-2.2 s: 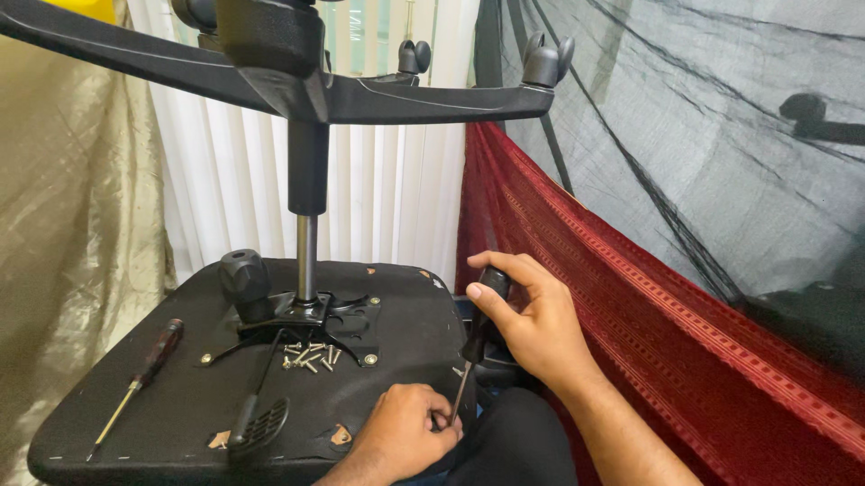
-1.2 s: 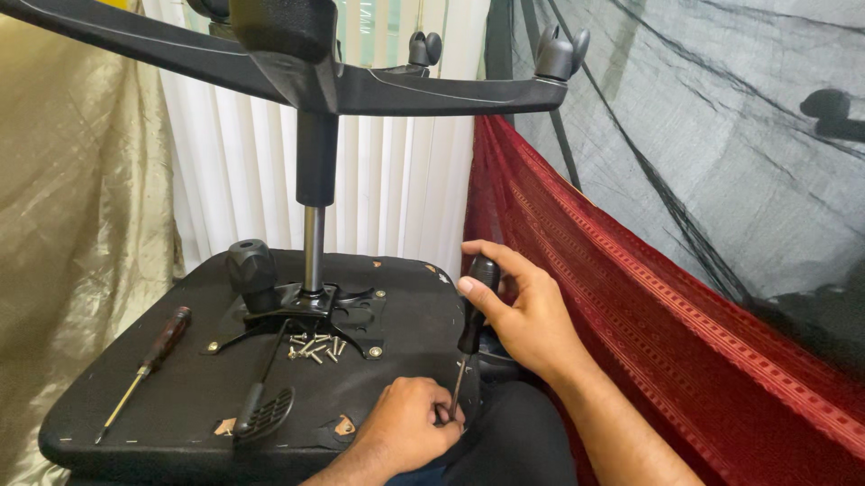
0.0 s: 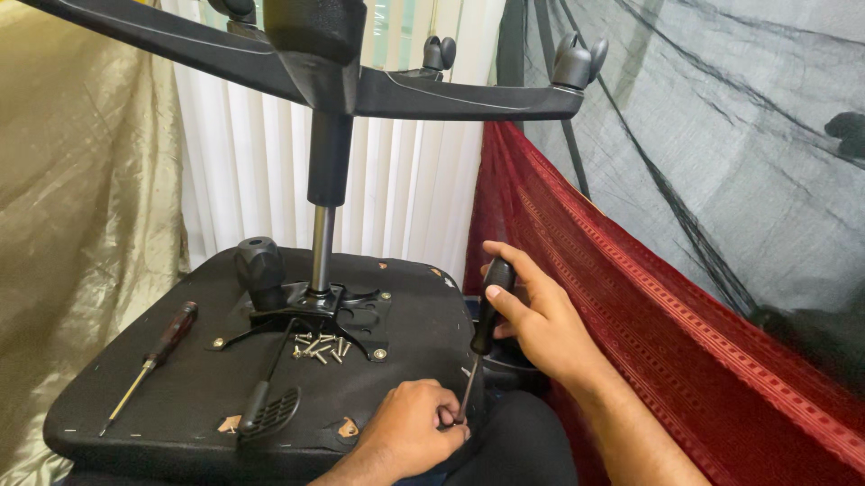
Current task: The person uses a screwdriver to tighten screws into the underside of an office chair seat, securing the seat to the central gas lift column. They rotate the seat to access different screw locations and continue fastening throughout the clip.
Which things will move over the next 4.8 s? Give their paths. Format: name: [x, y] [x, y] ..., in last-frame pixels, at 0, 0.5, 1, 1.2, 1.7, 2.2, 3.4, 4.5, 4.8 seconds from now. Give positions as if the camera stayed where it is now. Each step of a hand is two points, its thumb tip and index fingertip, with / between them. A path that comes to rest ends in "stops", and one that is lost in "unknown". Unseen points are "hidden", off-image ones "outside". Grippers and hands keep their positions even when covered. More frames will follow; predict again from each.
black-handled screwdriver: [482, 337] [482, 337] [488, 344] [498, 345] [499, 344] [499, 343] [492, 348] [502, 342] [506, 341]
left hand: [465, 431]/[454, 423] [465, 432]/[453, 427] [484, 431]/[475, 390] [481, 424]/[478, 391] [482, 425]/[477, 393] [483, 425]/[480, 394] [484, 443]/[478, 395] [484, 434]/[476, 395] [484, 434]/[476, 397]
right hand: [488, 290]/[484, 247] [484, 297]/[486, 247] [483, 302]/[494, 257] [511, 308]/[517, 255] [516, 305]/[508, 259] [517, 307]/[513, 256] [518, 298]/[509, 258] [513, 304]/[528, 261] [515, 300]/[529, 258]

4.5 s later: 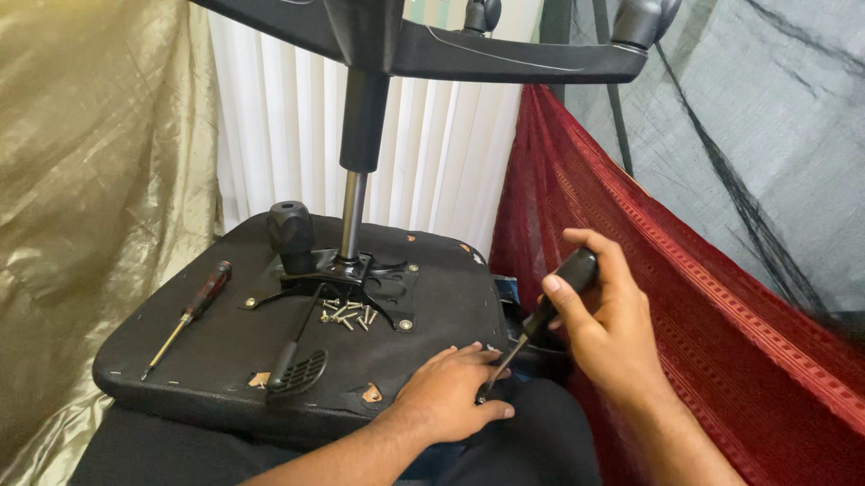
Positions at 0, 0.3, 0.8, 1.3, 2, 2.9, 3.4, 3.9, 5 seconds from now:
black-handled screwdriver: [535, 323] [539, 322] [536, 323] [528, 326] [516, 322] [528, 323] [531, 319] [530, 317] [542, 314]
left hand: [509, 414]/[502, 375] [508, 413]/[502, 377] [510, 413]/[503, 375] [508, 411]/[509, 382] [509, 404]/[510, 376] [506, 400]/[501, 351] stops
right hand: [549, 284]/[568, 241] [552, 281]/[570, 238] [546, 281]/[563, 238] [546, 275]/[553, 229] [542, 275]/[531, 231] [535, 273]/[544, 239] [547, 269]/[552, 236] [543, 273]/[548, 239] [558, 270]/[565, 237]

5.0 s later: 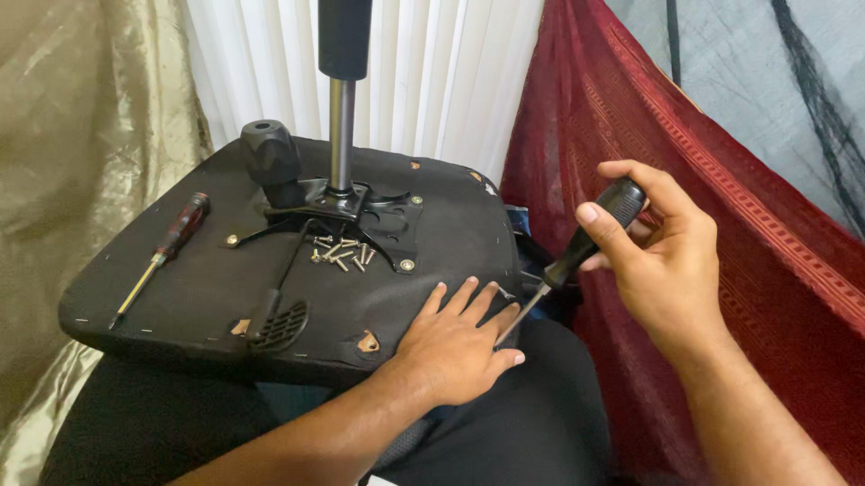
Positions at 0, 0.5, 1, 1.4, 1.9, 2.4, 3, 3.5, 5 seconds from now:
black-handled screwdriver: [565, 265] [563, 265] [569, 263] [568, 256] [551, 258] [551, 256] [556, 256] [540, 254] [545, 256]
left hand: [518, 358]/[512, 305] [516, 356]/[510, 302] [499, 371]/[499, 326] [485, 369]/[482, 351] [488, 377]/[479, 355] [486, 370]/[484, 352] [494, 370]/[485, 355] [488, 361]/[477, 353] [487, 364]/[480, 356]
right hand: [588, 212]/[599, 171] [572, 222]/[603, 183] [592, 223]/[633, 168] [591, 212]/[622, 162] [567, 210]/[592, 160] [563, 216]/[580, 164] [569, 212]/[580, 161] [566, 211]/[558, 167] [566, 218]/[567, 159]

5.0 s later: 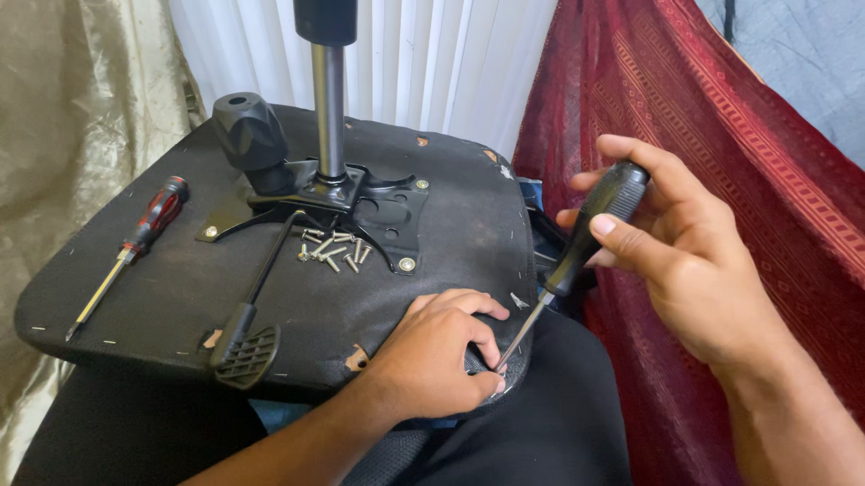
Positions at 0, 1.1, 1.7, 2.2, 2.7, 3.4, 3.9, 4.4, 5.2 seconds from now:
right hand: [598, 221]/[602, 143] [587, 211]/[596, 153] [591, 215]/[602, 157] [592, 206]/[600, 155] [597, 203]/[593, 155] [616, 199]/[594, 145] [623, 208]/[598, 162] [610, 210]/[600, 143] [614, 206]/[608, 143]

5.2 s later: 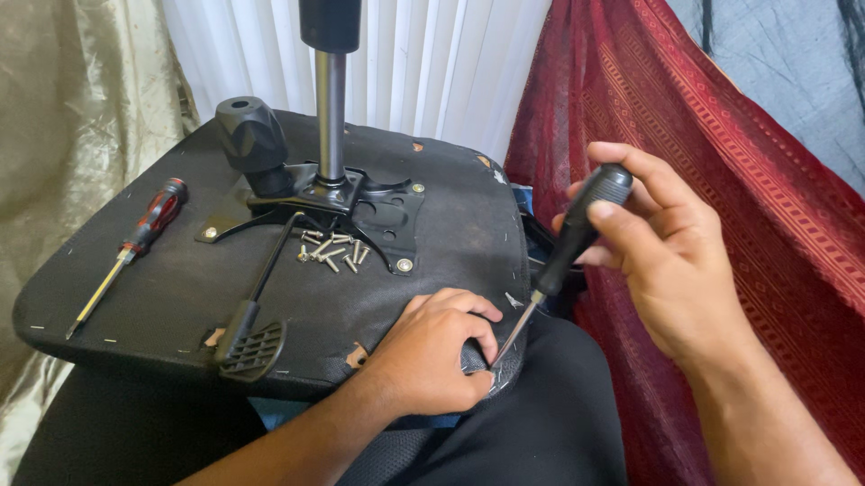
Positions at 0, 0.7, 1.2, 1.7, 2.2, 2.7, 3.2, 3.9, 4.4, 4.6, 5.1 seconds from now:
black-handled screwdriver: [557, 266] [544, 266] [546, 268] [554, 268] [564, 275] [561, 273] [563, 274] [556, 274] [554, 271] [540, 269] [540, 268]
right hand: [601, 206]/[595, 147] [564, 206]/[580, 149] [555, 221]/[580, 150] [564, 214]/[590, 155] [577, 216]/[597, 169] [570, 218]/[595, 170] [590, 212]/[624, 161] [592, 196]/[599, 160] [593, 195]/[595, 152] [578, 207]/[569, 148] [567, 231]/[575, 143]

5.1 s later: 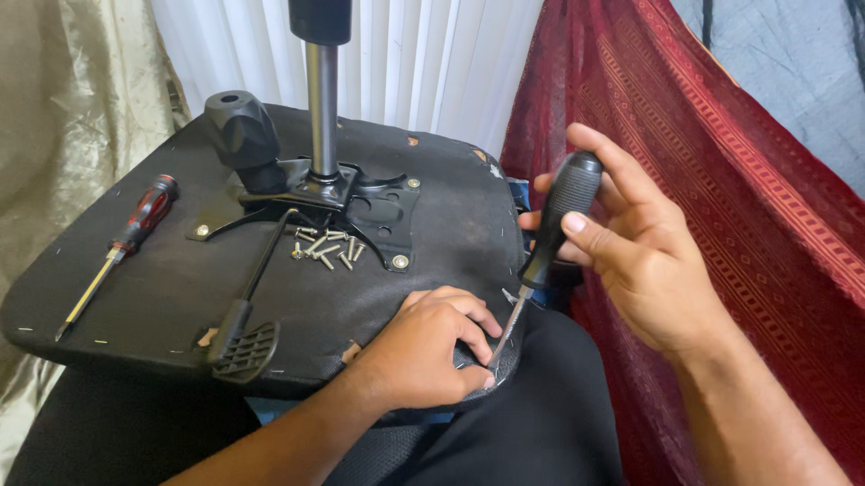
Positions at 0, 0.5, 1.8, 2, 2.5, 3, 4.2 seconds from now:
left hand: [485, 382]/[483, 368] [510, 372]/[504, 306] [502, 373]/[495, 307] [500, 372]/[495, 308] [496, 373]/[495, 310] stops
right hand: [567, 225]/[575, 135] [580, 223]/[591, 137] [527, 205]/[540, 133] [534, 208]/[537, 131] [546, 210]/[552, 133] [542, 219]/[547, 133] [551, 217]/[567, 153]

